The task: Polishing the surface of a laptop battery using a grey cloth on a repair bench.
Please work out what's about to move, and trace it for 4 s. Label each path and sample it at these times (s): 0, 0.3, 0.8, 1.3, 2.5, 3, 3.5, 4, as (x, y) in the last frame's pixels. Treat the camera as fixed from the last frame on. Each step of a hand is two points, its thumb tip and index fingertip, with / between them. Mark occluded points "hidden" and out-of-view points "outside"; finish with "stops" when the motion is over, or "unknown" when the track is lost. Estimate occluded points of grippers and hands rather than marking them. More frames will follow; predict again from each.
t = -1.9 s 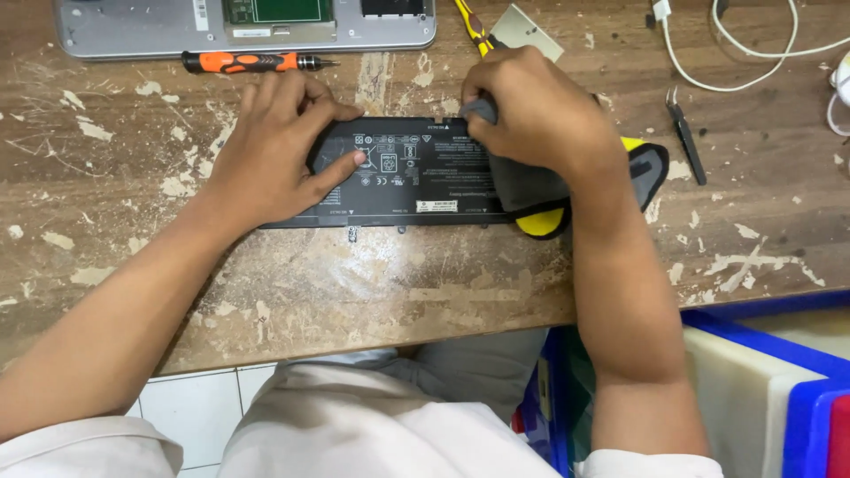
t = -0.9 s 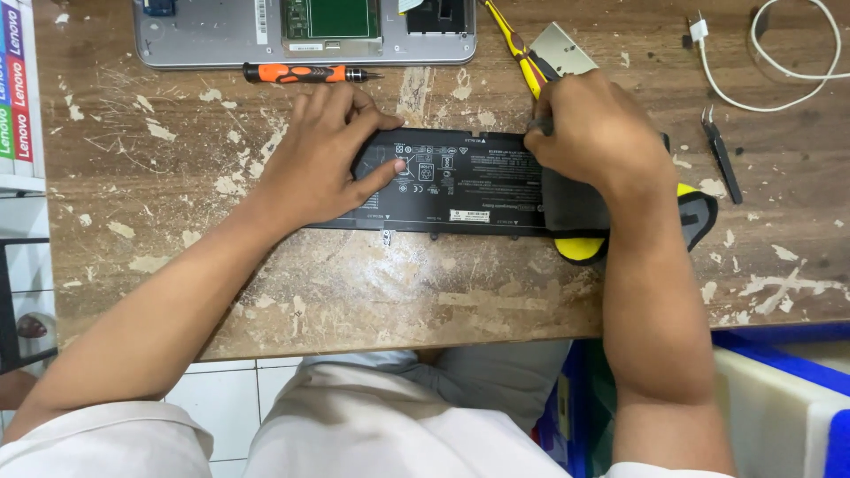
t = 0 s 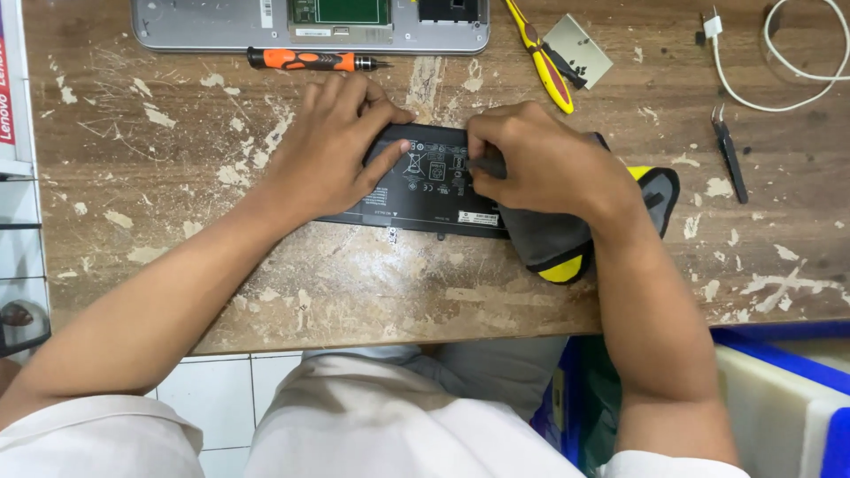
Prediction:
grey and yellow cloth: (564, 226) (545, 213) (521, 223) (506, 247) (396, 220) (437, 245) (549, 241) (555, 233)
black laptop battery: (458, 183) (451, 181) (447, 179) (433, 175) (414, 170) (430, 174) (437, 173) (438, 173)
left hand: (410, 151)/(404, 114) (410, 156)/(400, 119) (361, 134)/(398, 120) (339, 131)/(392, 112) (324, 81)/(365, 101) (374, 135)/(378, 130) (383, 144)/(381, 135) (383, 145)/(383, 134)
right hand: (482, 179)/(488, 169) (495, 185)/(490, 142) (485, 155)/(485, 141) (485, 172)/(487, 141) (305, 208)/(299, 186) (383, 171)/(394, 155) (535, 161)/(544, 153) (539, 143)/(555, 137)

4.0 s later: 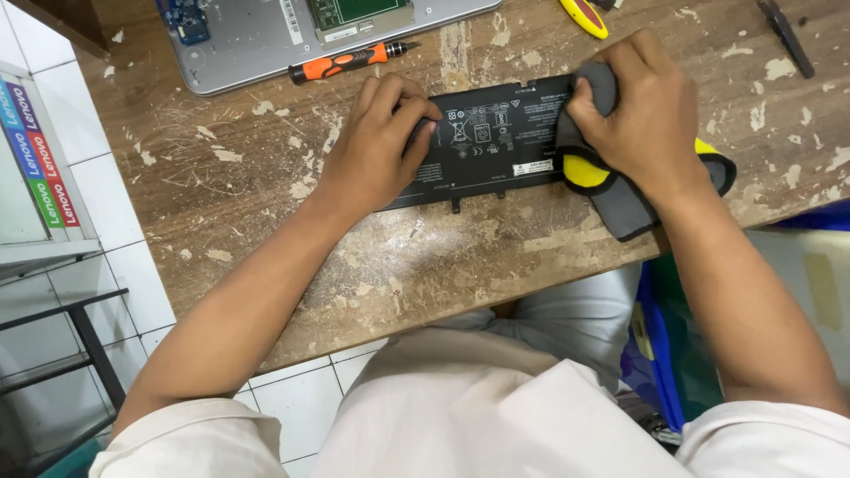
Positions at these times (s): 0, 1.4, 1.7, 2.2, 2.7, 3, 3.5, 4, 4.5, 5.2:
grey and yellow cloth: (622, 166) (597, 188) (550, 186) (489, 181) (456, 177) (458, 171) (486, 176) (559, 177) (654, 163) (617, 158)
black laptop battery: (494, 139) (492, 140) (483, 141) (472, 144) (453, 146) (454, 146) (502, 144) (534, 128) (541, 125) (542, 127)
left hand: (436, 128)/(433, 117) (440, 124)/(432, 113) (409, 109)/(426, 100) (376, 100)/(395, 66) (325, 68)/(395, 66) (332, 78)/(410, 82) (411, 137)/(445, 94) (452, 227)/(450, 91) (446, 223)/(454, 93) (451, 219)/(458, 94)
right hand: (584, 81)/(600, 71) (545, 119)/(557, 98) (479, 111)/(496, 101) (412, 128)/(418, 109) (368, 149)/(367, 119) (370, 192)/(360, 178) (399, 192)/(403, 186) (469, 147)/(467, 133) (596, 88)/(595, 82) (530, 94)/(539, 84)

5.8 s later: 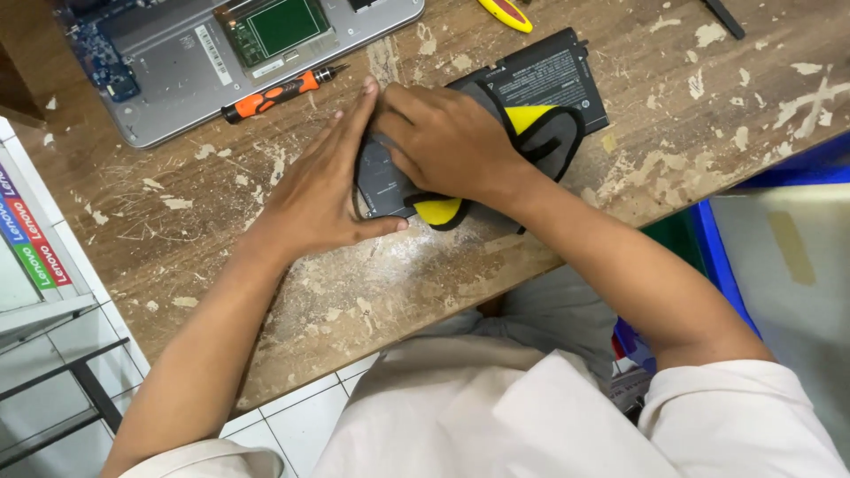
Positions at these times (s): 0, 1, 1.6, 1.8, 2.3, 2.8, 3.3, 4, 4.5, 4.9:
grey and yellow cloth: (485, 159) (529, 176) (590, 132) (603, 129) (604, 129) (597, 135) (605, 160) (454, 176) (493, 178) (610, 159)
left hand: (408, 240)/(372, 93) (400, 244)/(377, 94) (399, 236)/(380, 99) (399, 235)/(379, 96) (399, 237)/(376, 99) (400, 232)/(381, 100) (400, 231)/(383, 102) (402, 236)/(346, 76) (397, 239)/(360, 86) (396, 239)/(368, 86)
right hand: (387, 145)/(377, 114) (433, 186)/(421, 178) (509, 75)/(516, 64) (534, 55)/(543, 39) (539, 49)/(551, 42) (546, 46)/(551, 40) (543, 90)/(548, 76) (344, 153)/(346, 136) (404, 207)/(394, 198) (537, 112)/(525, 101)

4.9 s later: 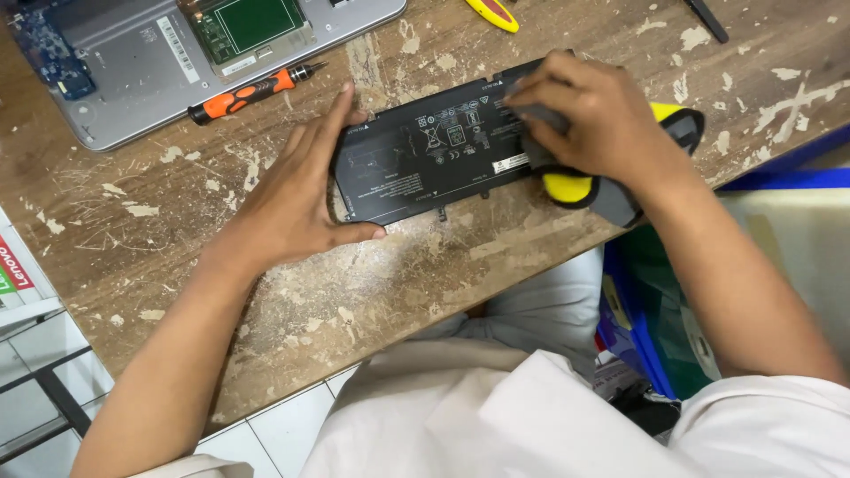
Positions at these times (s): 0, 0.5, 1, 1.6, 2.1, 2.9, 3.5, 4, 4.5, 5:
grey and yellow cloth: (598, 166) (547, 165) (481, 177) (443, 186) (453, 193) (531, 182) (611, 135) (574, 148) (557, 182) (485, 177)
black laptop battery: (467, 138) (461, 138) (456, 141) (451, 143) (446, 144) (457, 146) (468, 139) (468, 142) (466, 142) (460, 147)
left hand: (380, 248)/(348, 89) (383, 250)/(345, 88) (390, 246)/(337, 84) (385, 245)/(339, 83) (382, 245)/(349, 90) (367, 258)/(357, 102) (365, 257)/(359, 101) (364, 258)/(357, 102) (367, 259)/(357, 99) (372, 258)/(353, 98)
right hand: (524, 117)/(512, 105) (458, 118)/(454, 105) (385, 149)/(385, 126) (347, 171)/(340, 157) (381, 226)/(354, 225) (452, 154)/(437, 146) (556, 60)/(550, 51) (510, 85)/(504, 73) (494, 129)/(488, 111) (404, 125)/(399, 110)

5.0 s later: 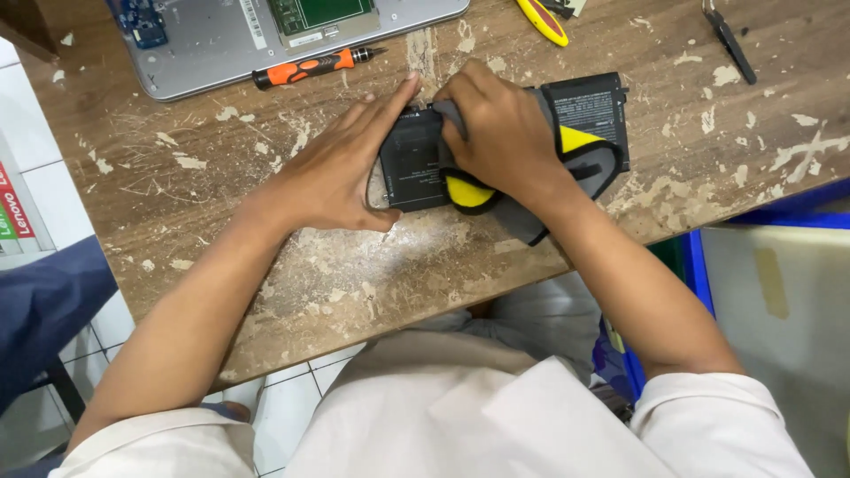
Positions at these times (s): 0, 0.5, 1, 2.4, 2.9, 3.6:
grey and yellow cloth: (521, 175) (558, 171) (520, 185) (590, 173) (654, 153) (678, 131)
left hand: (402, 238)/(413, 82) (404, 239)/(411, 83) (404, 229)/(399, 70) (401, 230)/(406, 80) (400, 226)/(410, 73) (415, 209)/(436, 132)
right hand: (451, 116)/(449, 101) (513, 99)/(513, 84) (441, 147)/(436, 131) (510, 142)/(502, 127) (622, 74)/(616, 70) (682, 48)/(687, 40)

